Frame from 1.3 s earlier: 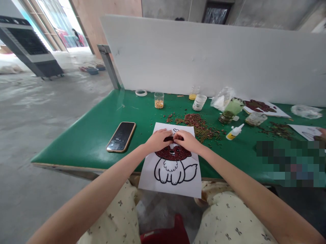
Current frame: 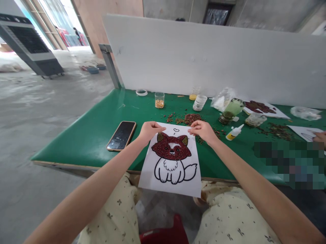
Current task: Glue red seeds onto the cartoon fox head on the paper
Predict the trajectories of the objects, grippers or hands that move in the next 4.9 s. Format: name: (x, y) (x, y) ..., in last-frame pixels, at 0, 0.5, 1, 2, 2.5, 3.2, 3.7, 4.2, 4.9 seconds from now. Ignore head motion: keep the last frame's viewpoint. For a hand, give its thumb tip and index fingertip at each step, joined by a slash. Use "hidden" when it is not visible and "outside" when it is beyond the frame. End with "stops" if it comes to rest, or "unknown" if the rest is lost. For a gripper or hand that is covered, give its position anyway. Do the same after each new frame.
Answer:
left hand: (167, 128)/(162, 131) (162, 132)/(168, 134) (163, 144)/(172, 143) (162, 142)/(173, 137) (161, 144)/(173, 141) (158, 133)/(164, 129) (164, 134)/(162, 139) (168, 137)/(167, 141) (168, 137)/(168, 140)
right hand: (188, 130)/(192, 127) (200, 127)/(197, 127) (201, 130)/(199, 131) (207, 128)/(201, 129) (206, 129)/(200, 131) (210, 126)/(209, 125) (212, 120)/(210, 120) (207, 118)/(204, 118) (204, 118)/(203, 119)

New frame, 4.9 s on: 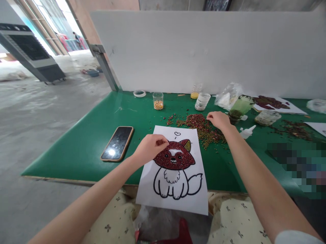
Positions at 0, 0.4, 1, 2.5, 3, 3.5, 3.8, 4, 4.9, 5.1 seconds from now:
small red seed: hidden hidden hidden (208, 122) (169, 140) (170, 149) (170, 148) (169, 148) stops
left hand: (167, 143)/(168, 147) (167, 144)/(168, 148) (166, 144)/(168, 147) (164, 141)/(166, 145) (162, 135)/(164, 138) (163, 138)/(165, 141) stops
right hand: (207, 119)/(207, 120) (208, 119)/(207, 121) (208, 113)/(207, 114) (210, 121)/(208, 123) (173, 141)/(172, 142) (173, 151)/(173, 152) (173, 149)/(173, 151) stops

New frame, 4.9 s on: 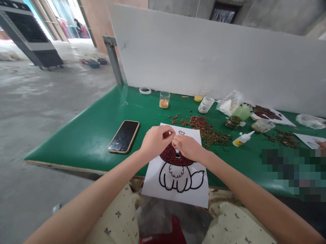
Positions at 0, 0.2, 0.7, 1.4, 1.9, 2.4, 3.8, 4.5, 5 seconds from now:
small red seed: hidden hidden hidden hidden hidden hidden (207, 122) (177, 142) (176, 145)
right hand: (178, 146)/(176, 148) (178, 145)/(176, 147) (177, 145)/(174, 147) (176, 144)/(176, 145) (216, 119)/(212, 120) (214, 124)/(209, 122) (208, 122)/(207, 124) (179, 143)/(178, 145) (178, 146)/(177, 148)

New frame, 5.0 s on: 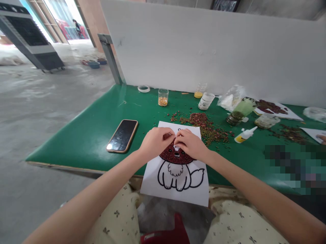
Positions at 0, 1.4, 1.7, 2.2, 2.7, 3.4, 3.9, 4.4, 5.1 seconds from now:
left hand: (173, 136)/(175, 141) (173, 137)/(175, 142) (173, 137)/(174, 142) (173, 137)/(174, 142) (173, 138)/(174, 142) (174, 138)/(174, 142) (172, 139)/(174, 143) (168, 142)/(173, 145) (162, 148)/(169, 144)
right hand: (177, 144)/(176, 147) (175, 145)/(174, 145) (176, 143)/(174, 143) (176, 144)/(172, 140) (176, 144)/(172, 140) (175, 144)/(172, 140) (176, 143)/(175, 143) stops

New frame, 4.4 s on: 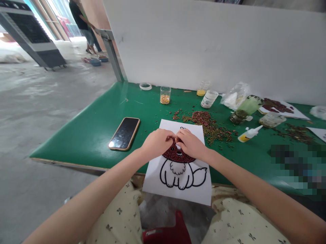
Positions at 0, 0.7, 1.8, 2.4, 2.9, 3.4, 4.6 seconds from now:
left hand: (171, 140)/(176, 143) (165, 147)/(171, 143) (164, 147)/(171, 143) (165, 146)/(171, 141) (167, 147)/(176, 141) (168, 143)/(176, 138) (168, 143)/(175, 138)
right hand: (179, 142)/(177, 144) (180, 140)/(178, 143) (180, 139)/(178, 142) (193, 126)/(191, 127) (217, 118)/(214, 119) (212, 120)/(211, 122) (214, 119)/(211, 121)

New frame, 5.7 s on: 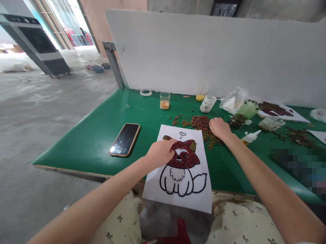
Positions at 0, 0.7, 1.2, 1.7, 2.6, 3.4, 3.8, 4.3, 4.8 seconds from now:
left hand: (170, 150)/(176, 142) (167, 148)/(170, 147) (168, 148)/(172, 148) (168, 148)/(171, 149) (167, 153)/(172, 148) (168, 157)/(177, 147) (168, 154)/(174, 145) (168, 149)/(172, 141) (166, 149)/(171, 141)
right hand: (212, 124)/(211, 125) (181, 149)/(181, 149) (183, 148)/(181, 150) (183, 149)/(181, 151) (183, 147)/(180, 148) (191, 137)/(190, 139) (216, 125)/(212, 126) (211, 121)/(210, 122) (208, 121)/(207, 124)

